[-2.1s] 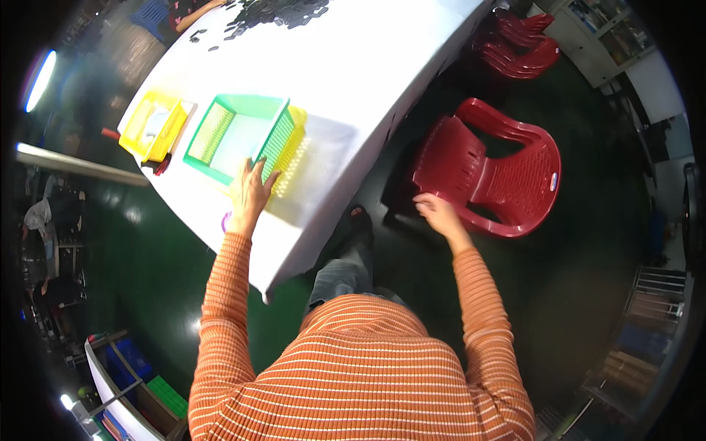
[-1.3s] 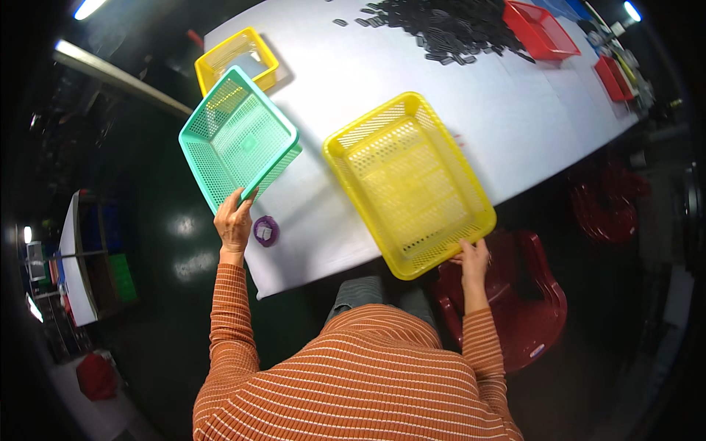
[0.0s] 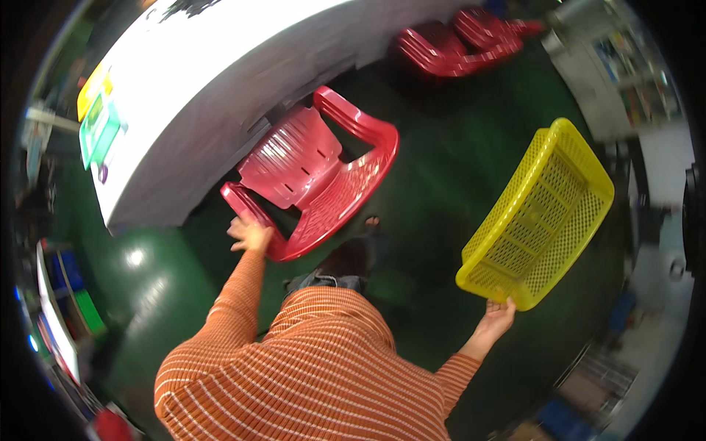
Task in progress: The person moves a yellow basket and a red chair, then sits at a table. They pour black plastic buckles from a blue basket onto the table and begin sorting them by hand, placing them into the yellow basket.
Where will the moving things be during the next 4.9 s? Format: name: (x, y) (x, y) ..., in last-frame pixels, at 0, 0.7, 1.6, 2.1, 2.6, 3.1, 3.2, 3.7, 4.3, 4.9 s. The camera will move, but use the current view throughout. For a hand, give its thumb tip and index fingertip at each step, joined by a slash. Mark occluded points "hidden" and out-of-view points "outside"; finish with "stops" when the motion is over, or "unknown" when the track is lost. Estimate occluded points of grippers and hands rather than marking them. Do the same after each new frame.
large yellow plastic basket: (537, 217) (494, 34) (328, 39) outside outside outside outside outside (365, 9) (365, 9)
red plastic armchair: (312, 176) (342, 210) (261, 117) stops
red plastic armchair: (452, 50) (452, 50) (485, 35) (483, 52) (489, 58) (478, 116) (476, 112) hidden hidden hidden
left hand: (272, 229)/(245, 212) (294, 288)/(288, 286) (266, 88)/(251, 90) (231, 3)/(220, 11) outside outside outside (341, 22)/(332, 28) (280, 57)/(283, 61) (279, 48)/(280, 51)
right hand: (514, 294)/(513, 285) (549, 106)/(541, 102) (450, 67)/(451, 57) (464, 90)/(465, 79) (471, 99)/(468, 92) (434, 170)/(436, 155) (435, 157)/(439, 153) outside (281, 12)/(277, 16) (297, 0)/outside

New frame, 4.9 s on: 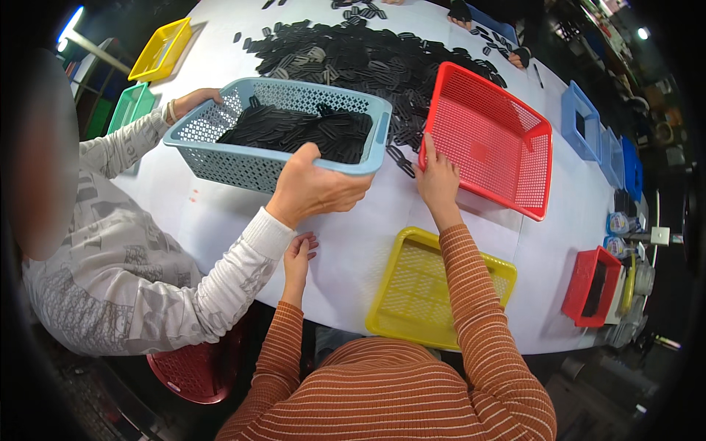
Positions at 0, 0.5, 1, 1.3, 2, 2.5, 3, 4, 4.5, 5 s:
light blue perforated basket: (281, 132) (281, 132) (324, 86) (329, 79) (344, 81) (371, 87) (380, 92) (206, 81) stops
left hand: (306, 239)/(311, 233) (280, 175)/(279, 164) (377, 70)/(380, 38) (387, 48)/(371, 35) (403, 13)/(410, 20) (241, 149)/(255, 139) (260, 146)/(281, 136) (266, 241)/(257, 234) (281, 190)/(272, 179) (284, 117)/(277, 109)
right hand: (423, 167)/(429, 132) (427, 180)/(432, 141) (400, 34)/(412, 10) (406, 29)/(417, 1) (425, 19)/(430, 3) outside outside (460, 164)/(458, 152) (387, 143)/(402, 130) (425, 99)/(447, 103)

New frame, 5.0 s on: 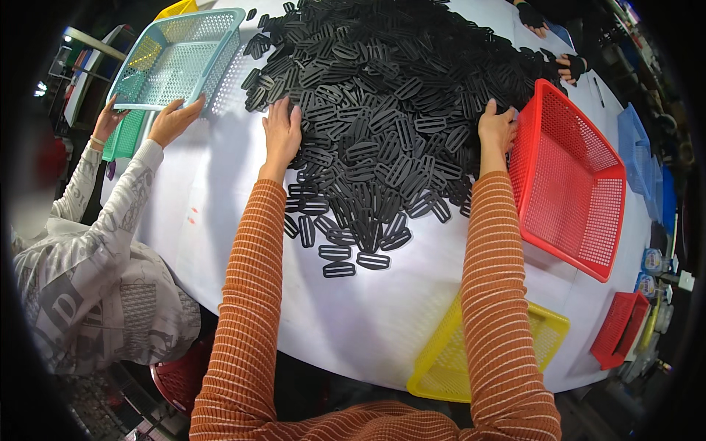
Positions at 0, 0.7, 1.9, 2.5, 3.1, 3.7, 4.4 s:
large yellow plastic basket: (485, 347) (485, 347) (492, 322) (423, 383) (430, 372) (435, 395) (435, 395)
left hand: (295, 108)/(286, 97) (346, 109)/(334, 101) (431, 317)/(433, 290) (352, 409)/(349, 386) (372, 376)/(373, 347) (326, 215)/(304, 196) (435, 305)/(440, 284)
right hand: (491, 100)/(515, 109) (444, 99)/(455, 100) (578, 319)/(597, 301) (478, 413)/(487, 404) (485, 377)/(489, 370) (486, 336)/(494, 318) (486, 310)/(497, 289)

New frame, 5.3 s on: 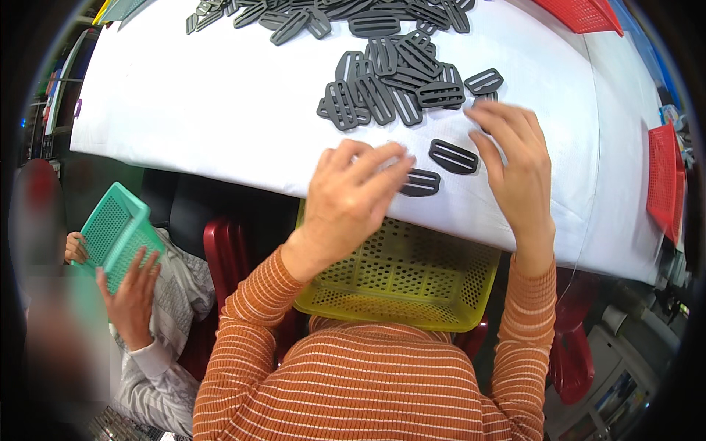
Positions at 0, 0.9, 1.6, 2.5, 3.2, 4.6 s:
black plastic buckle: (453, 157) (453, 157) (453, 157) (453, 157) (453, 157) (455, 179)
black plastic buckle: hidden (532, 158) (526, 172) (526, 172) (526, 172) hidden
black plastic buckle: hidden (511, 133) (534, 129) (544, 146) (546, 155) (546, 155)
black plastic buckle: (483, 82) (483, 82) (500, 80) (507, 118) stops
black plastic buckle: hidden (473, 111) (473, 111) (473, 111) (473, 111) (475, 152)
left hand: (390, 176)/(406, 158) (397, 187)/(421, 168) (499, 102)/(503, 85) (374, 153)/(390, 134) (384, 174)/(403, 157) (422, 157)/(445, 132)
right hand: (471, 137)/(469, 116) (542, 183)/(548, 168) (539, 151)/(543, 151) (536, 135)/(541, 108) (506, 143)/(507, 129) (480, 181)/(481, 156)

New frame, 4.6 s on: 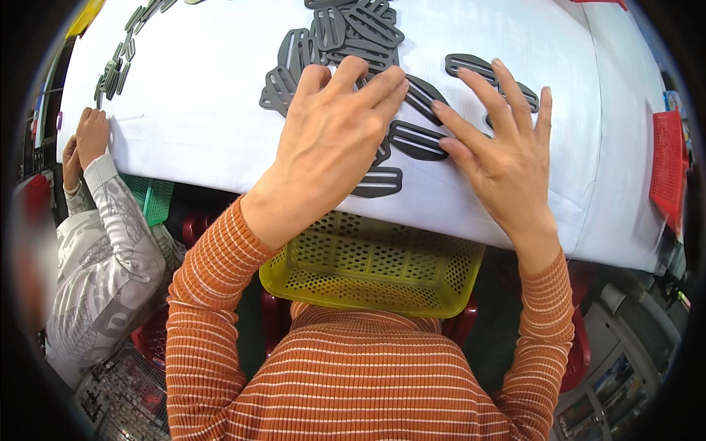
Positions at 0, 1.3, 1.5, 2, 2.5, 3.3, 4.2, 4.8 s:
black plastic buckle: hidden hidden hidden (389, 76) (442, 105) (426, 151) stops
black plastic buckle: hidden hidden hidden hidden hidden (484, 144) (503, 99) (503, 99)
black plastic buckle: hidden hidden hidden hidden (482, 86) (482, 86) (490, 102) (433, 77)
black plastic buckle: hidden hidden hidden (362, 79) (362, 79) (362, 79) (364, 95) (387, 119)
left hand: (370, 114)/(394, 85) (298, 113)/(280, 66) (339, 132)/(321, 78) (328, 119)/(332, 74) (373, 190)/(369, 142) (391, 163)/(410, 131) (345, 122)/(355, 98) (336, 121)/(344, 92)
right hand: (444, 138)/(441, 109) (402, 96)/(391, 69) (375, 71)/(363, 43) (411, 101)/(407, 75) (462, 126)/(461, 113) (481, 142)/(497, 123) (498, 109)/(499, 93) (445, 89)/(447, 74)

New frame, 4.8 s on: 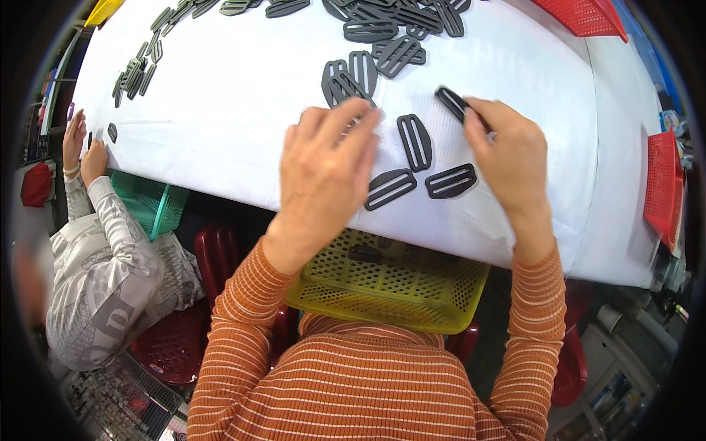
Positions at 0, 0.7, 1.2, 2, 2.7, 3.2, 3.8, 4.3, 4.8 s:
black plastic buckle: (450, 181) (450, 181) (450, 181) (450, 181) (450, 181) (450, 181) (450, 181) (450, 181) (443, 167)
black plastic buckle: (453, 105) (468, 75) stops
black plastic buckle: (414, 142) (414, 139) (429, 119) (451, 113) (468, 108) stops
black plastic buckle: hidden (336, 123) (341, 122) (371, 151) (371, 151) (371, 151) (371, 151) (371, 151) (341, 146)
black plastic buckle: (350, 89) (350, 89) (350, 89) (401, 112) (401, 104) (392, 103) (388, 106) (376, 95) (376, 95)
black plastic buckle: (334, 79) (334, 79) (334, 79) (334, 79) (334, 79) (334, 79) (334, 79) (329, 74) (312, 81)
left hand: (365, 141)/(375, 112) (314, 128)/(319, 99) (321, 140)/(324, 109) (343, 150)/(354, 122) (358, 128)/(377, 99) (350, 130)/(371, 99) (345, 130)/(372, 97) (341, 98)/(341, 65) (296, 91)/(296, 67)
right hand: (466, 116)/(468, 102) (424, 138)/(430, 114) (392, 113)/(403, 89) (426, 143)/(421, 110) (524, 185)/(536, 138) (511, 189)/(516, 149) (416, 141)/(403, 109) (390, 92)/(390, 76) (361, 148)/(353, 123)

